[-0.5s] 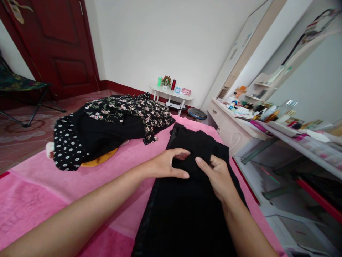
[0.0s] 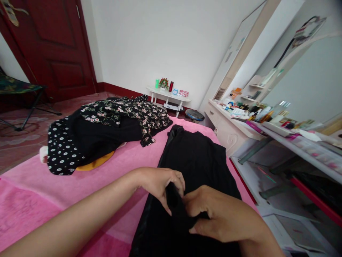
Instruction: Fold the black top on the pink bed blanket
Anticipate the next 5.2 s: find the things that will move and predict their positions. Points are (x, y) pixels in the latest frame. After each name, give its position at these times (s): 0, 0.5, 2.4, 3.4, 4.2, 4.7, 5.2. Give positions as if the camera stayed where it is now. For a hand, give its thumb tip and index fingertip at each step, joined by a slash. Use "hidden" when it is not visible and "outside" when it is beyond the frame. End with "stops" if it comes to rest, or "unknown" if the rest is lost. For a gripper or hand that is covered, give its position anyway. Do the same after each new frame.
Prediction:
black long-sleeved top: (190, 184) (187, 197) (198, 175) (200, 176) (192, 201) (198, 201) (193, 209)
left hand: (171, 219)/(184, 203) (178, 168)/(174, 163) (180, 125)/(178, 123) (179, 143)/(179, 136) (181, 171)/(184, 164) (189, 192)/(193, 177) (187, 201)/(204, 198)
right hand: (192, 235)/(205, 234) (187, 178)/(197, 188) unknown

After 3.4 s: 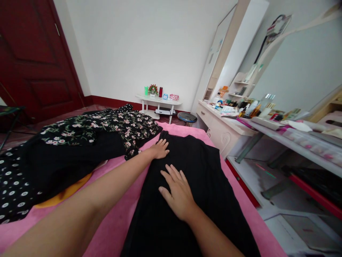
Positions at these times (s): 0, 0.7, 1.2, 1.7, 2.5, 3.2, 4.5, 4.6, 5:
black long-sleeved top: (193, 187) (182, 225) (191, 221) (184, 235) (180, 227) (177, 221) (171, 196) (170, 195) (175, 202)
left hand: (169, 151)/(169, 143) (167, 187)/(172, 177) (179, 212)/(183, 192) (176, 226)/(196, 219) (178, 224)/(191, 213) (169, 192)/(179, 182) (154, 133)/(159, 131) (152, 138)/(158, 135) (184, 181)/(184, 178)
right hand: (161, 188)/(161, 172) (201, 217)/(196, 194) (237, 234)/(228, 224) (211, 210)/(207, 202) unknown

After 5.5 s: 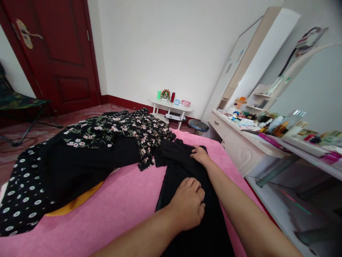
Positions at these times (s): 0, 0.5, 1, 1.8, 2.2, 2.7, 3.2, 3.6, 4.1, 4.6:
black long-sleeved top: (191, 225) (189, 218) (181, 207) (181, 210) (182, 213) (184, 215) (183, 214) (198, 199) (185, 214) (189, 204)
left hand: (205, 207)/(204, 201) (200, 199)/(203, 200) (163, 153)/(171, 142) (175, 142)/(172, 145) (152, 189)/(161, 179) (159, 149)/(152, 149) (136, 141)/(133, 138) outside (183, 180)/(188, 174) (182, 181)/(187, 173)

